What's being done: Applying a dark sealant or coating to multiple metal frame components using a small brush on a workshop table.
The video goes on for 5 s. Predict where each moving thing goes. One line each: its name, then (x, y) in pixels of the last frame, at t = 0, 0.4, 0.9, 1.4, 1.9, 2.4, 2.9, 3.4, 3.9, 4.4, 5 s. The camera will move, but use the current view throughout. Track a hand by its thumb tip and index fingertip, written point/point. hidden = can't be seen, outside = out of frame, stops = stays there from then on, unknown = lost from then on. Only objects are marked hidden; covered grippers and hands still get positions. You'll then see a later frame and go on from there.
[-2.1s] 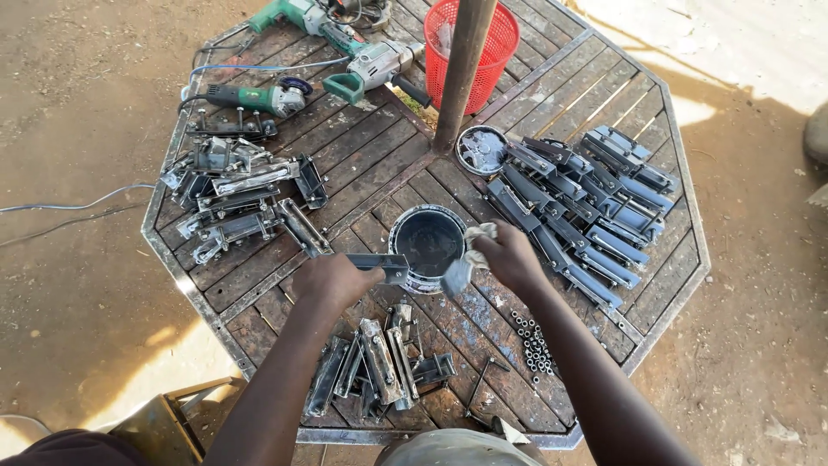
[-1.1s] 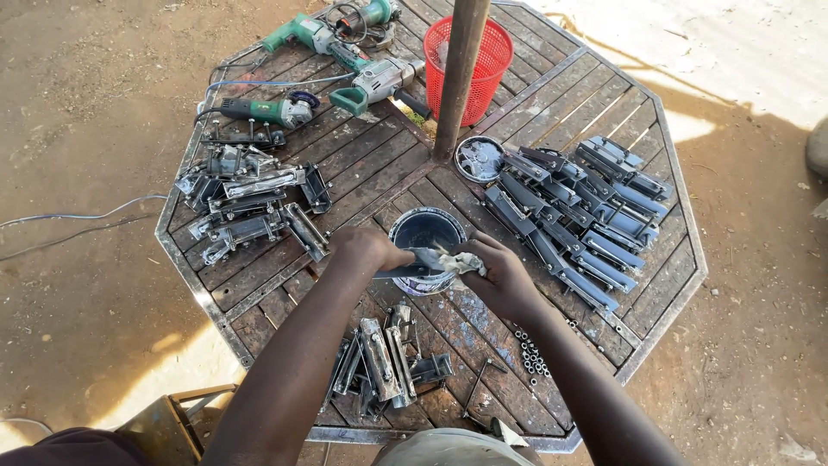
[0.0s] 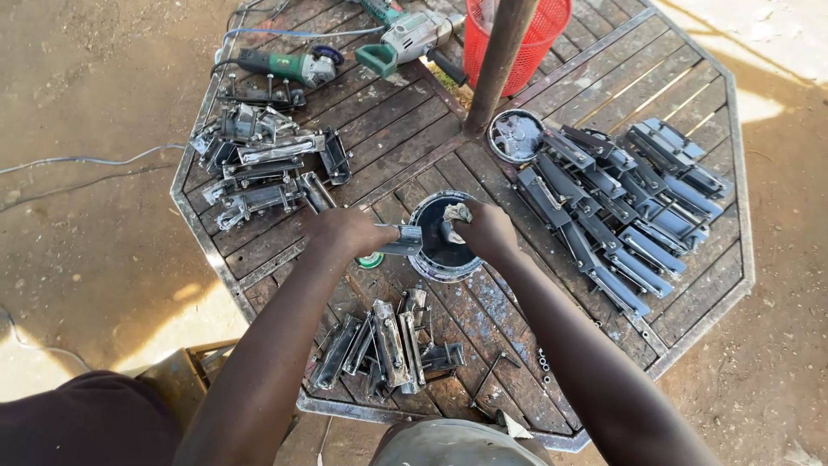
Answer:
paintbrush with rag-wrapped handle: (454, 221) (480, 219) (499, 225) (504, 213) (493, 213) (491, 216) (479, 225) (521, 225) (543, 236) (539, 242) (571, 229)
gray metal bracket: (389, 239) (390, 230) (407, 223) (413, 229) (417, 228) (422, 227) (419, 248) (414, 275) (436, 334) (440, 326) (414, 306)
left hand: (401, 232)/(358, 242) (399, 214)/(356, 227) (427, 197)/(378, 214) (429, 202)/(382, 213) (435, 199)/(390, 205) (445, 202)/(392, 208) (445, 224)/(393, 213) (427, 258)/(391, 247) (408, 334)/(449, 373) (424, 315)/(418, 348) (404, 299)/(409, 329)
right hand: (456, 225)/(461, 211) (483, 219)/(488, 205) (510, 229)/(511, 218) (515, 220)/(516, 202) (504, 226)/(500, 213) (499, 226)/(497, 209) (493, 229)/(492, 216) (532, 238)/(533, 225) (562, 241)/(563, 237) (552, 252)/(556, 239) (582, 245)/(588, 223)

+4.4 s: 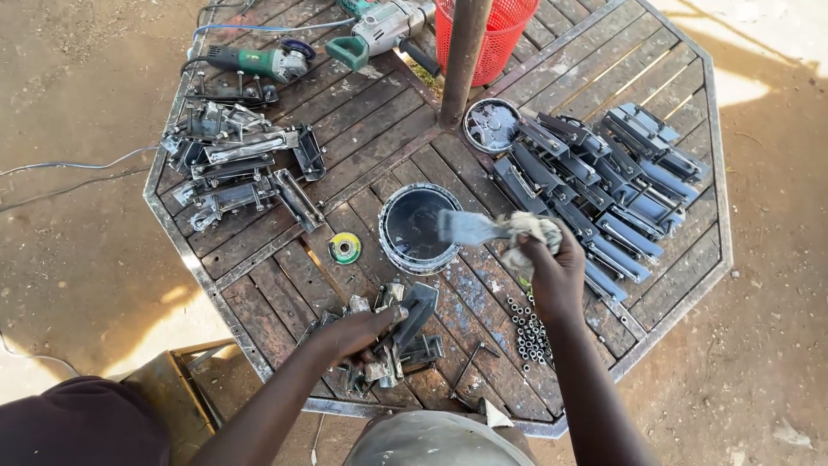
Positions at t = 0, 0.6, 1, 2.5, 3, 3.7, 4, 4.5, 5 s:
paintbrush with rag-wrapped handle: (497, 230) (530, 216) (570, 256) (471, 357) (490, 328) (546, 264) (545, 285) (563, 282) (593, 304)
gray metal bracket: (411, 318) (387, 299) (394, 339) (447, 289) (446, 278) (438, 229) (447, 231) (467, 237) (442, 274)
left hand: (393, 308)/(390, 341) (375, 292)/(383, 323) (374, 343)/(394, 366) (453, 299)/(454, 319) (452, 292)/(448, 308) (445, 281)/(407, 222) (443, 276)/(415, 226) (467, 293)/(441, 239) (455, 298)/(412, 257)
right hand: (510, 240)/(513, 227) (541, 231)/(547, 209) (587, 260)/(588, 252) (447, 308)/(449, 315) (473, 327)/(475, 299) (573, 254)/(561, 262) (574, 274)/(569, 277) (592, 275)/(581, 282) (593, 311)/(600, 310)

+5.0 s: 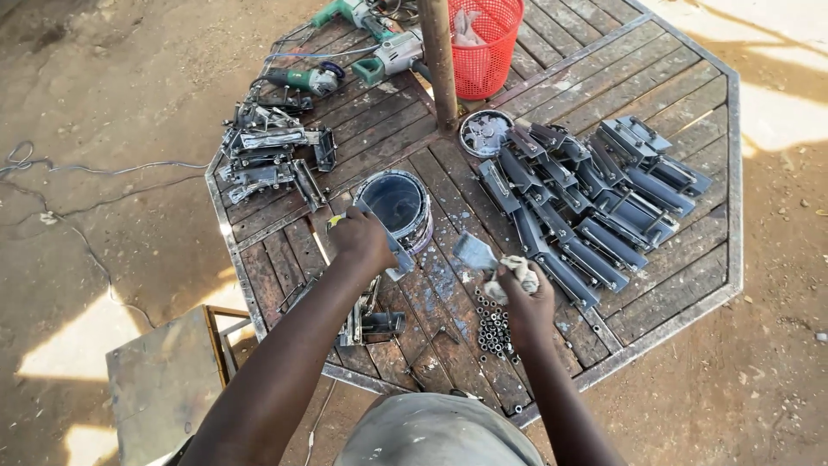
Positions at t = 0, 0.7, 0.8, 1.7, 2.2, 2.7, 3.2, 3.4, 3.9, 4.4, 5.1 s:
paintbrush with rag-wrapped handle: (495, 267) (455, 284) (450, 283) (470, 287) (474, 304) (476, 332) (474, 324) (473, 306) (439, 316) stops
gray metal bracket: (387, 239) (400, 228) (404, 229) (403, 224) (385, 258) (361, 326) (387, 309) (393, 305) (392, 293) (403, 295) (401, 292)
long dark bolt: hidden hidden hidden hidden hidden hidden hidden (446, 264) (389, 273) stops
left hand: (395, 262)/(362, 222) (425, 259)/(384, 221) (425, 257)/(384, 221) (419, 250)/(382, 213) (379, 259)/(352, 264) (342, 323)/(360, 357) (366, 300)/(394, 337) (372, 296)/(402, 331) (372, 285)/(398, 321) (382, 285)/(406, 323) (378, 283)/(408, 321)
right hand: (494, 273)/(502, 274) (458, 302)/(459, 291) (458, 307)/(458, 295) (470, 286)/(477, 287) (469, 305)/(472, 298) (437, 354)/(432, 351) (464, 320)/(461, 311) (458, 300)/(459, 294) (414, 300)/(416, 302) (411, 304)/(413, 299) (416, 297)/(418, 290)

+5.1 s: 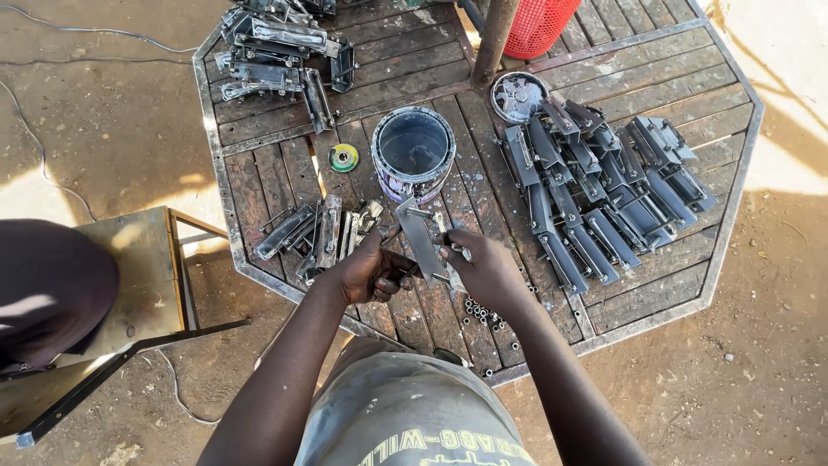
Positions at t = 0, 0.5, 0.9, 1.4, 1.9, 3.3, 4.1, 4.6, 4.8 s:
paintbrush with rag-wrapped handle: (455, 269) (454, 268) (458, 271) (450, 273) (458, 280) hidden (514, 213) (489, 246) (477, 264)
gray metal bracket: (419, 239) (419, 239) (429, 243) (433, 238) (440, 248) (627, 110) (616, 136) stops
left hand: (397, 224)/(419, 270) (398, 227)/(419, 271) (403, 228)/(425, 271) (412, 226)/(427, 270) (421, 241)/(436, 285) (517, 208)/(509, 218) (427, 245)/(432, 259) (329, 236)/(309, 237) (334, 235)/(301, 235)
right hand: (443, 247)/(443, 241) (449, 252)/(442, 241) (455, 245)/(450, 235) (434, 249)/(450, 246) (441, 278)/(454, 247) (624, 116)/(642, 124) (531, 191)/(527, 193) (504, 228)/(501, 238) (488, 241)/(485, 257)

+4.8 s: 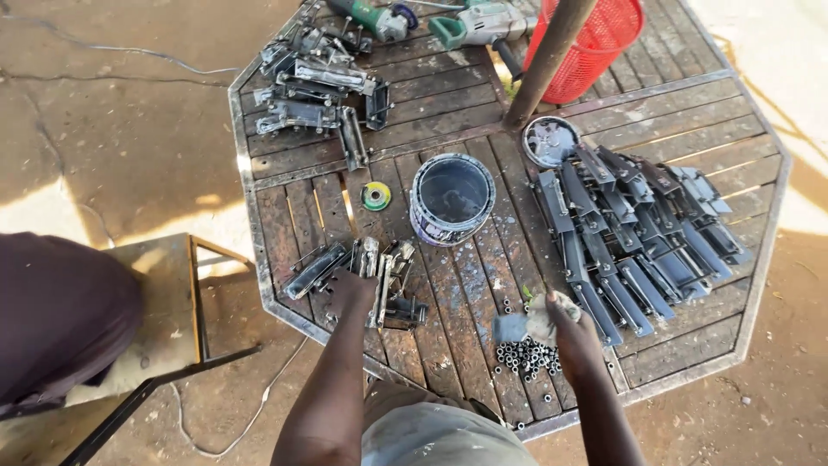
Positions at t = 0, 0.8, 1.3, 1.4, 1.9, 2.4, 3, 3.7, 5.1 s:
paintbrush with rag-wrapped handle: (533, 322) (461, 293) (482, 327) (480, 318) (456, 334) (478, 325) (514, 332) (541, 327) (558, 329)
bare steel bracket: (366, 263) (443, 256) (411, 284) (418, 289) (445, 306) (409, 290) (433, 295) (445, 272) (502, 298)
long steel bolt: hidden hidden (466, 261) (462, 262) (459, 269) (456, 276) stops
left hand: (374, 276)/(339, 273) (438, 266)/(441, 274) (402, 283)/(403, 288) (405, 286)/(407, 291) (438, 305)/(441, 303) (402, 297)/(404, 297) (437, 304)/(435, 294) (445, 288)/(441, 283) (466, 317)/(450, 302)
right hand: (545, 299)/(541, 315) (447, 290)/(463, 278) (465, 305)/(472, 293) (469, 298)/(476, 280) (443, 333)/(451, 319) (472, 314)/(476, 298) (523, 303)/(525, 304) (559, 296)/(555, 300) (550, 294)/(550, 293)

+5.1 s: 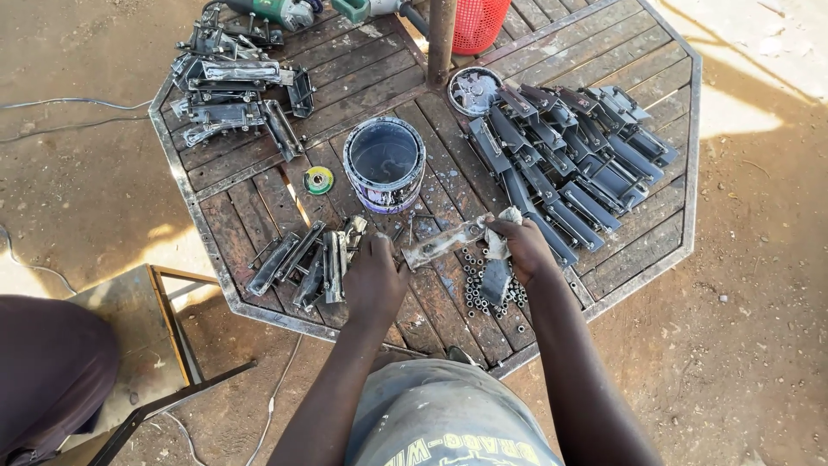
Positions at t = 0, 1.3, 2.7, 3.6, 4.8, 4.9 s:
paintbrush with rag-wrapped handle: (498, 256) (471, 211) (388, 134) (426, 159) (391, 162) (386, 163)
bare steel bracket: (442, 242) (374, 246) (333, 245) (340, 236) (328, 209) (325, 203)
left hand: (410, 267)/(392, 256) (346, 265)/(346, 260) (313, 256)/(307, 262) (321, 254)/(316, 254) (302, 223)/(309, 232) (298, 216)/(308, 222)
right hand: (483, 225)/(484, 225) (482, 186)/(486, 196) (383, 133)/(394, 138) (435, 142)/(437, 149) (398, 161)/(402, 153) (392, 162)/(395, 153)

